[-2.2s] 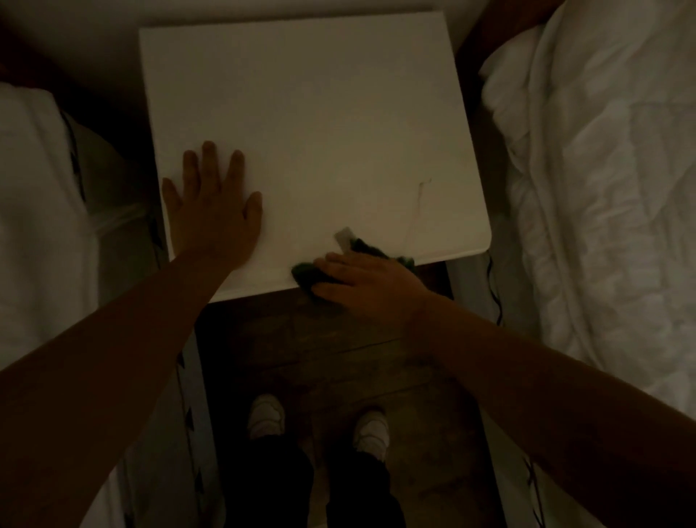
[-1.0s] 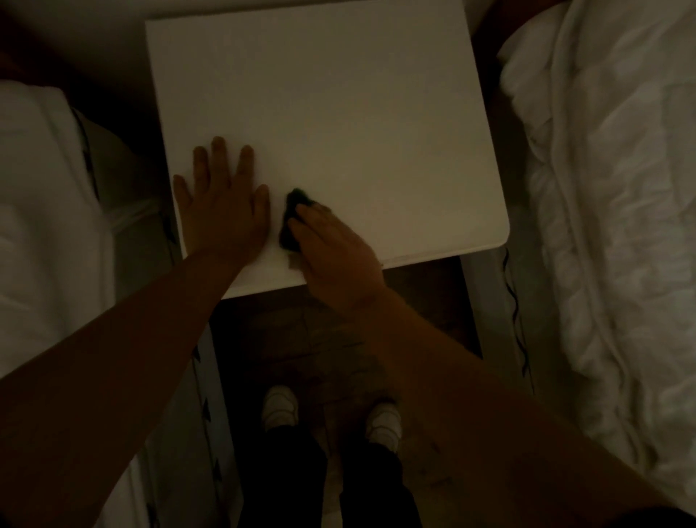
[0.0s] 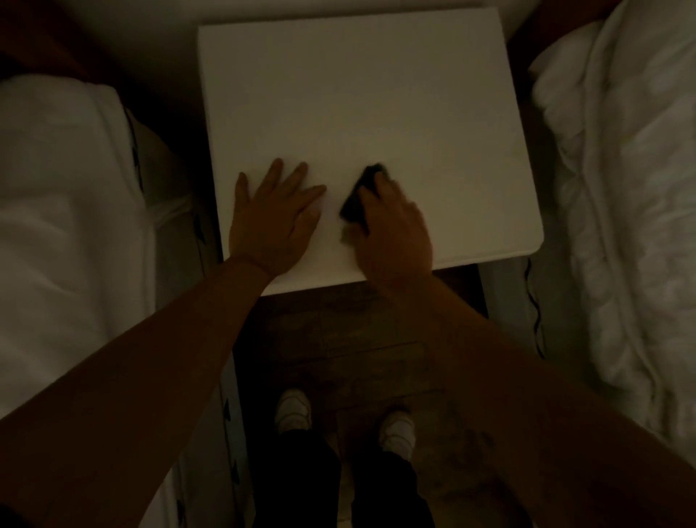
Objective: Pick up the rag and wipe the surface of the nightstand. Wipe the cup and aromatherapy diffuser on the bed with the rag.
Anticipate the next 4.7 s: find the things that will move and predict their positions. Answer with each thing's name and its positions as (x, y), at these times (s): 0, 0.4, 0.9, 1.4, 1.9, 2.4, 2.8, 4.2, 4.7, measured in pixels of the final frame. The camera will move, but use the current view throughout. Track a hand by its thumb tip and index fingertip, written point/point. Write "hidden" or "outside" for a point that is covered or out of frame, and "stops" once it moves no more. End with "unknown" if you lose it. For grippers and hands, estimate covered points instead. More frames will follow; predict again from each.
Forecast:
dark green rag: (364, 196) (251, 212) (132, 334) outside outside outside outside outside outside
left hand: (315, 206)/(319, 186) (236, 253)/(221, 231) (129, 340)/(118, 314) outside outside outside outside outside outside
right hand: (358, 225)/(365, 185) (249, 249)/(253, 200) (137, 309)/(118, 291) outside outside outside outside outside outside

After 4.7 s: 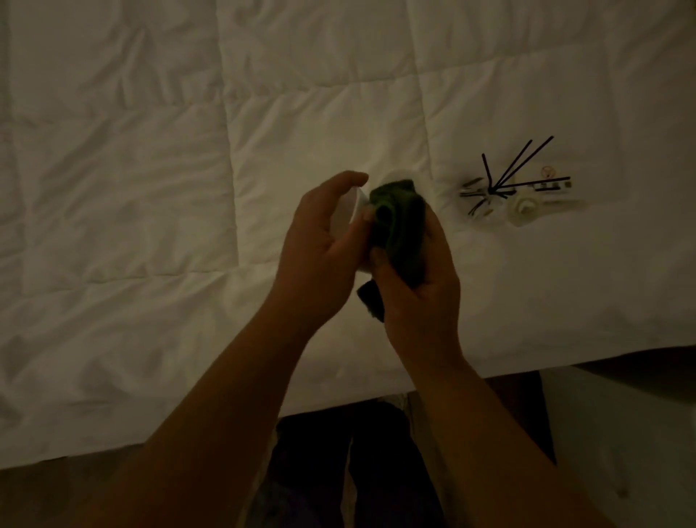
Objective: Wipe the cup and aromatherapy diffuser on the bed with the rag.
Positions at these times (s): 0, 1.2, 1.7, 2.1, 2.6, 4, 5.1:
dark green rag: (395, 237) (377, 241) (365, 291) (439, 273) (472, 281) (445, 237) (449, 232)
white ceramic cup: (353, 218) (338, 212) (299, 191) (311, 190) stops
white ceramic cup: (402, 200) (402, 200) (402, 200) (402, 200) (411, 191) (398, 230) (414, 235)
left hand: (369, 203)/(369, 181) (344, 198)/(359, 188) (266, 153)/(273, 154) (364, 219)/(343, 163) (436, 211)/(425, 160) (407, 221)/(402, 208) (440, 244)/(419, 193)
right hand: (372, 245)/(397, 194) (362, 244)/(386, 196) (353, 287)/(358, 257) (439, 258)/(450, 237) (478, 269)/(499, 247) (455, 209)/(472, 195) (455, 198)/(450, 191)

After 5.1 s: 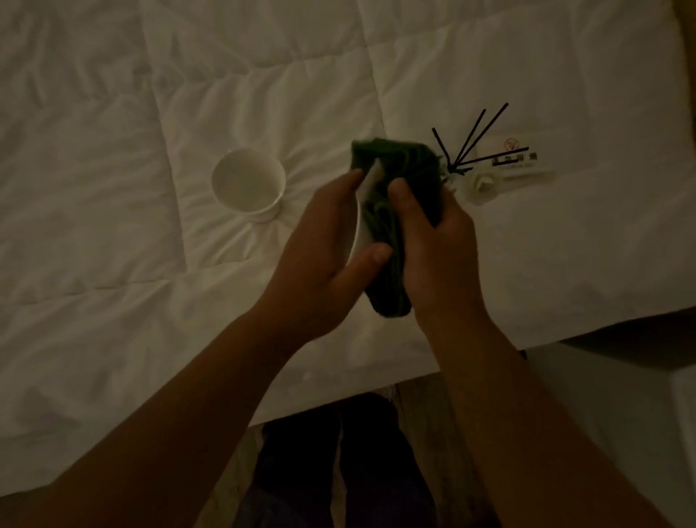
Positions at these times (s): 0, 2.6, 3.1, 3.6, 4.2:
dark green rag: (391, 218) hidden hidden (527, 264) (546, 267)
white ceramic cup: (358, 223) (356, 144) stops
reed diffuser with white flower: (452, 172) hidden (561, 187) (535, 221) (454, 151)

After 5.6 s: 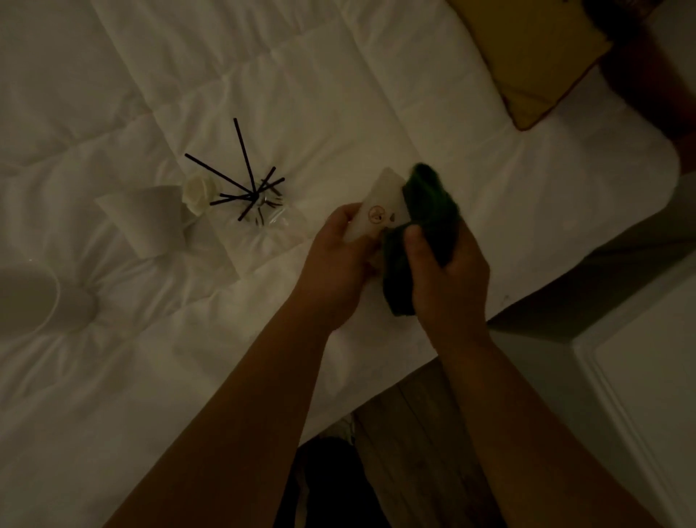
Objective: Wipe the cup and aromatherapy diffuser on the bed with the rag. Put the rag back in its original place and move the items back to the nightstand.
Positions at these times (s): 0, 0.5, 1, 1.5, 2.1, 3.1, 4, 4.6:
dark green rag: (419, 229) (419, 209) (456, 222) (419, 257) (453, 253) outside hidden hidden
white no-smoking sign: (381, 212) (379, 242) (382, 250) (386, 278) (390, 193) hidden hidden hidden
left hand: (379, 233)/(378, 214) (374, 235)/(396, 212) (370, 217)/(387, 205) (390, 259)/(400, 217) (359, 208)/(358, 182) outside unknown
right hand: (409, 221)/(423, 194) (405, 186)/(430, 167) (432, 207)/(451, 180) (424, 229)/(422, 213) (469, 232)/(474, 213) unknown

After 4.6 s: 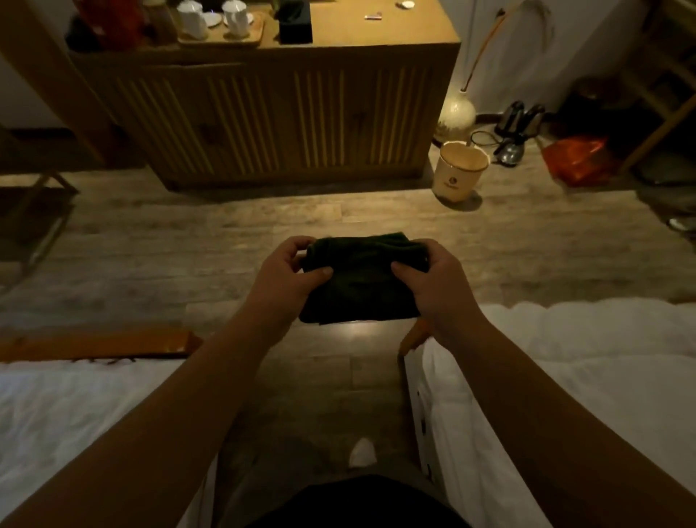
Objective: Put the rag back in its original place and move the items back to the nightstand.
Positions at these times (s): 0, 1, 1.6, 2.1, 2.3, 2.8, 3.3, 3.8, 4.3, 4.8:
dark green rag: (362, 279) (377, 34) (377, 24) (374, 30) (385, 20) (385, 20) hidden hidden hidden hidden
left hand: (330, 268)/(323, 243) (363, 29)/(361, 22) (367, 22)/(365, 16) (364, 21)/(358, 22) (384, 2)/outside (481, 6)/outside (444, 67)/(484, 68) (416, 170)/(465, 193) (509, 427)/outside outside
right hand: (394, 260)/(397, 247) (392, 28)/(396, 24) (390, 22)/(393, 16) (388, 28)/(395, 25) (395, 18)/(407, 15) (480, 36)/(508, 36) (428, 92)/(431, 107) (375, 194)/(356, 230) (427, 434)/outside outside

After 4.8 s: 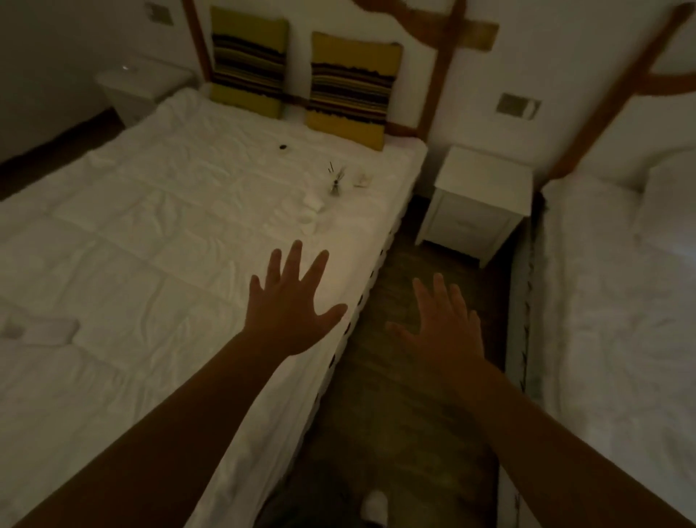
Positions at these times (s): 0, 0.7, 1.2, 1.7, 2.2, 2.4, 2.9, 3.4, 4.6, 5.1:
white ceramic cup: (308, 217) (308, 217) (308, 217) (307, 220) (309, 221) (320, 211) (414, 171) (457, 149) (463, 146) hidden
white ceramic cup: (314, 201) (314, 201) (314, 201) (308, 197) (327, 205) (338, 197) (436, 170) (480, 151) (479, 145) (479, 128)
left hand: (344, 303)/(320, 248) (319, 189)/(295, 170) (322, 206)/(291, 202) (318, 221)/(299, 207) (319, 225)/(307, 210) (330, 217)/(319, 200) (417, 177)/(416, 161) (460, 155)/(460, 141) (467, 153)/(467, 137) (445, 137)/(433, 126)
right hand: (388, 320)/(420, 275) (339, 196)/(342, 174) (319, 192)/(321, 179) (303, 203)/(308, 191) (329, 215)/(323, 200) (339, 207)/(334, 190) (429, 178)/(436, 161) (472, 160)/(483, 146) (471, 156)/(483, 142) (449, 133)/(454, 123)

